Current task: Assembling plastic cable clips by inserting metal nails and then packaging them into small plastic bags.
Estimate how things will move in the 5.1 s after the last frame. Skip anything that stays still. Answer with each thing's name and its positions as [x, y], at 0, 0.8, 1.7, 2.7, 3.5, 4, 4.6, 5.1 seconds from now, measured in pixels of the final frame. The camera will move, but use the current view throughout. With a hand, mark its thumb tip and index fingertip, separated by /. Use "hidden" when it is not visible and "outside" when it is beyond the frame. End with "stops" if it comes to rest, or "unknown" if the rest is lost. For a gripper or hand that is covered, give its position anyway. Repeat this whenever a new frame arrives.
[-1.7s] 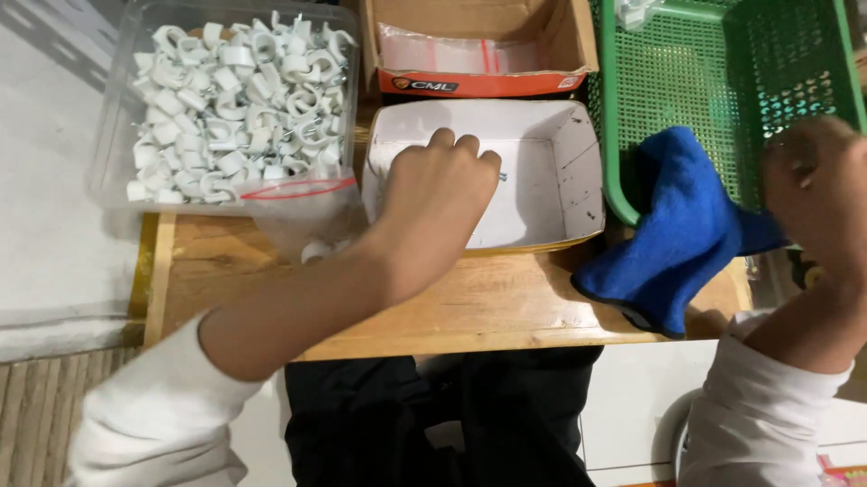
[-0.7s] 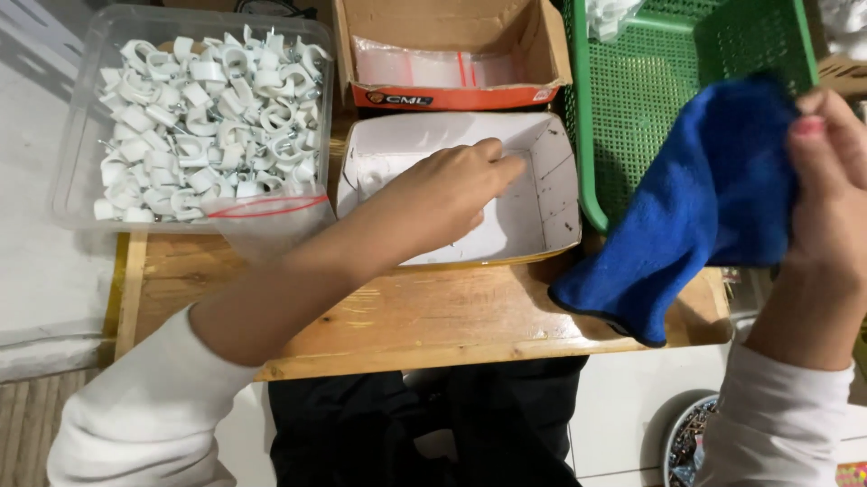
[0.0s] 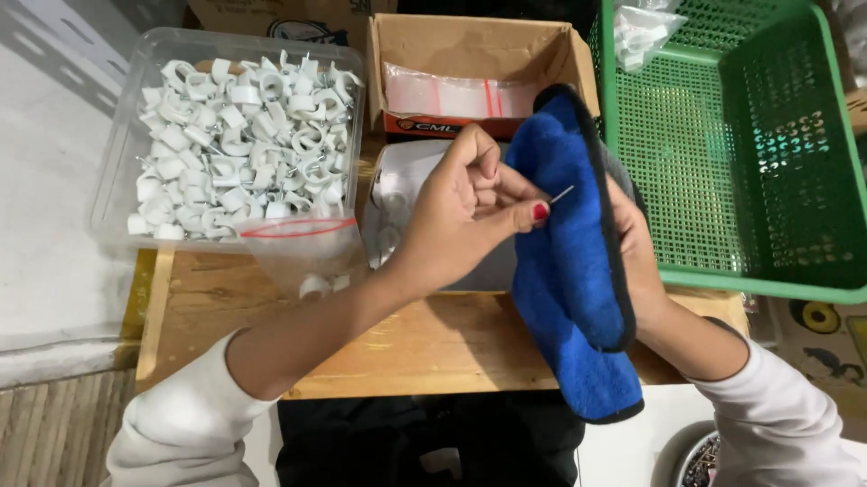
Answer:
blue and grey cloth: [576, 250] [571, 253] [569, 257] [560, 269] [567, 268] [558, 271] [555, 264] [598, 246]
metal nail: [561, 195] [560, 212] [560, 220] hidden [559, 204] hidden hidden [523, 179]
left hand: [543, 208]/[486, 186] [553, 231]/[519, 208] [548, 239]/[521, 218] [543, 242]/[518, 219] [545, 228]/[528, 180] [548, 233]/[536, 201] [539, 214]/[538, 218] [493, 174]/[494, 174]
right hand: [557, 225]/[563, 167] [581, 228]/[589, 194] [603, 237]/[622, 189] [567, 238]/[566, 220] [561, 247]/[566, 234] [560, 242]/[581, 245] [562, 254]/[565, 222] unknown

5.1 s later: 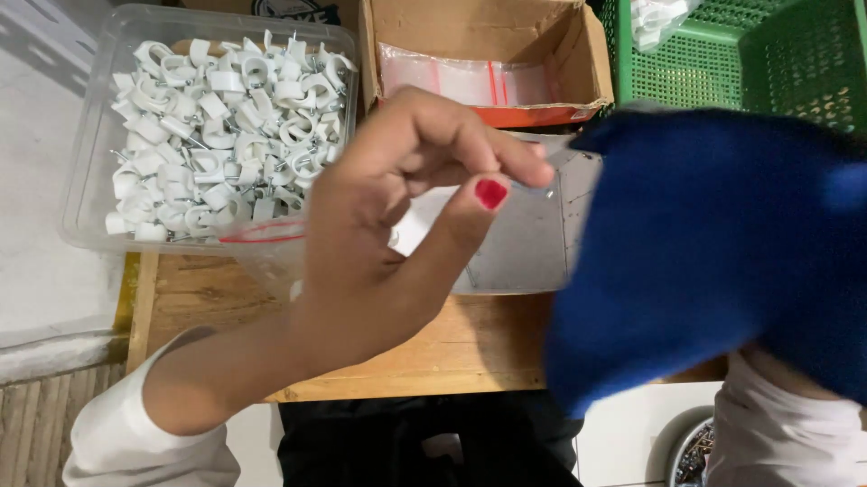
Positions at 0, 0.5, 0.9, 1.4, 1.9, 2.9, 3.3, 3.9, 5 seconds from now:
blue and grey cloth: [615, 257] [664, 241] [702, 229] stops
metal nail: [534, 189] [519, 200] [473, 220] [422, 243] [504, 257] [608, 276] [567, 250] [566, 258] [547, 252]
white plastic cable clip: hidden hidden hidden hidden [513, 227] [539, 232] [540, 247] [524, 240] [527, 255]
left hand: [499, 187]/[499, 181] [523, 221]/[476, 193] [431, 233]/[402, 237] [422, 255]/[389, 211] [529, 270]/[532, 211] [545, 295]/[518, 179] [531, 271]/[486, 264] [525, 262]/[482, 239] [514, 262]/[494, 234]

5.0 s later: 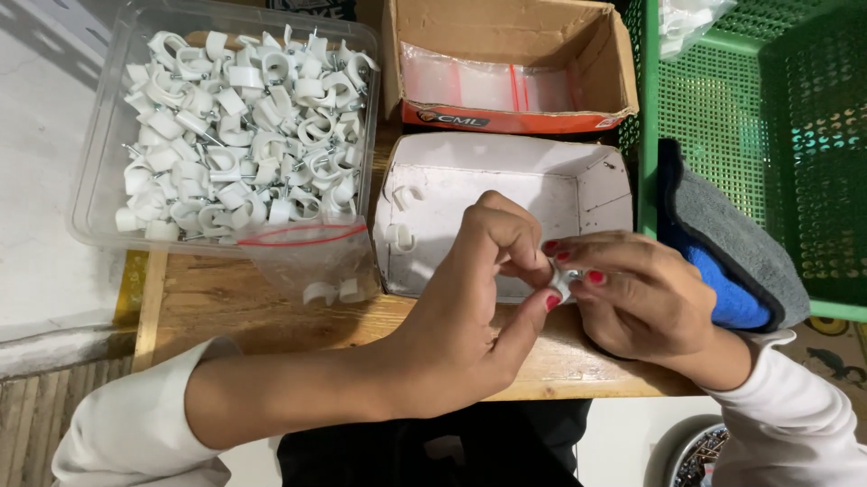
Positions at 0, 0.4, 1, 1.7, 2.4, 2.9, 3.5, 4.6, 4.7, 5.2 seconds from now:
metal nail: [573, 276] [577, 254] [580, 251] [570, 238] [568, 239] [571, 237] [563, 250] hidden hidden hidden
white plastic cable clip: [559, 284] [557, 268] [548, 270] [539, 264] [559, 257] [562, 258] [528, 255] hidden hidden hidden
clear zip bag with red seal: [312, 262] [312, 262] [312, 262] [312, 262] [312, 262] [312, 262] [312, 262] [313, 280] [313, 277] [285, 271]
left hand: [545, 290]/[530, 264] [542, 252]/[519, 238] [546, 266]/[572, 262] [545, 266]/[563, 254] [545, 245]/[556, 240] [552, 243]/[557, 239] [477, 272]/[384, 148] [355, 248]/[254, 223] [367, 244]/[251, 219] [350, 241]/[213, 190]
right hand: [578, 282]/[586, 276] [561, 293]/[600, 245] [572, 269]/[608, 246] [568, 263]/[581, 225] [576, 229]/[565, 235] [576, 231]/[564, 237] [543, 274]/[551, 247] [333, 276]/[314, 260] [343, 276]/[333, 250] [433, 276]/[422, 254]

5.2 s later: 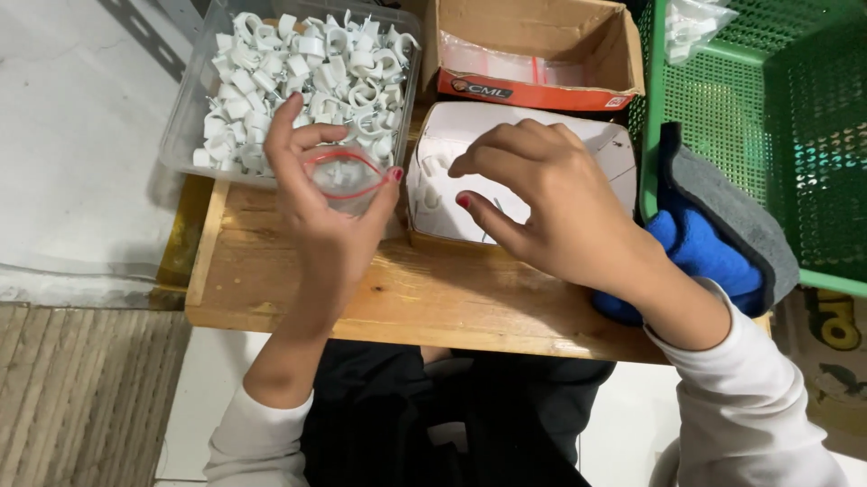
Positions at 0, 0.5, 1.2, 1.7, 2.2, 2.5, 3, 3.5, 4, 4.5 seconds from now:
blue and grey cloth: [711, 237] [711, 237] [711, 237] [711, 237] [711, 237] [711, 237] [711, 237] [711, 237] [696, 254] [656, 202]
metal nail: hidden hidden hidden hidden hidden hidden [594, 166] [593, 171] [593, 176] [605, 184]
left hand: [393, 175]/[301, 104] [401, 187]/[315, 92] [454, 196]/[450, 177] [562, 133]/[562, 135] [558, 120]/[559, 125] [552, 149]/[560, 136] [583, 179]/[599, 168] [565, 196]/[568, 199] [568, 188]/[558, 198] [578, 196]/[566, 205]
right hand: [463, 196]/[456, 176] [499, 208]/[492, 186] [520, 205]/[501, 193] [526, 195]/[524, 201] [533, 181]/[529, 184] [540, 184]/[535, 186] [620, 154]/[618, 154] [675, 184]/[708, 153] [746, 193]/[731, 197] [671, 148]/[647, 146]

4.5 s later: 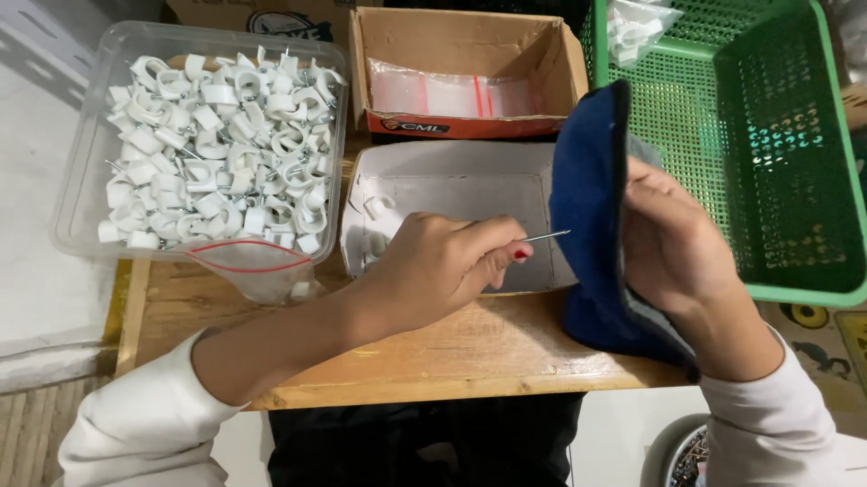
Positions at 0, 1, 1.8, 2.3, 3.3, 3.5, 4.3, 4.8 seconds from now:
blue and grey cloth: [607, 237] [597, 220] [590, 229] [590, 225] [588, 226] [587, 223] [587, 222] [583, 218]
metal nail: [546, 235] hidden [533, 237] [527, 247] [531, 250] [531, 251] hidden hidden
left hand: [518, 252]/[508, 260] [518, 247]/[499, 255] [516, 243]/[518, 255] [527, 251]/[520, 260] [515, 245]/[502, 277] [523, 261]/[504, 279] [523, 258]/[515, 262] [532, 254]/[513, 233]
right hand: [614, 186]/[589, 183] [534, 251]/[532, 233] [556, 232]/[566, 227] [551, 242]/[563, 239] [543, 253]/[555, 239] [547, 252]/[547, 246] [542, 254]/[541, 243] [549, 232]/[531, 231]

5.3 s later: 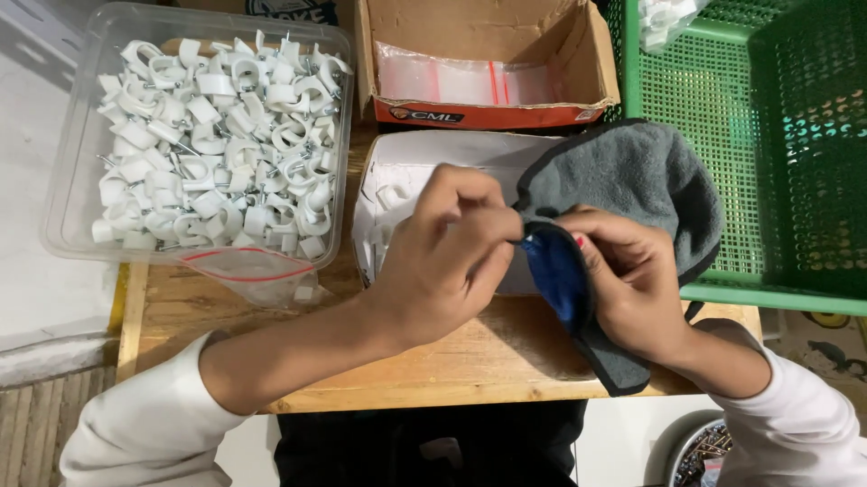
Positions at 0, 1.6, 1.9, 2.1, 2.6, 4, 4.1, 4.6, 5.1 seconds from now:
blue and grey cloth: [612, 233] hidden [715, 252] stops
metal nail: [526, 242] [579, 276] [542, 234] [554, 280] [529, 232] [558, 236] [558, 240] [565, 227] [553, 226]
left hand: [494, 227]/[514, 228] [558, 274]/[541, 276] [530, 236]/[537, 185] [538, 270]/[526, 222] [392, 244]/[394, 252] [518, 229]/[534, 235] [517, 230]/[534, 234] [524, 234]/[541, 226] [521, 235]/[534, 232]

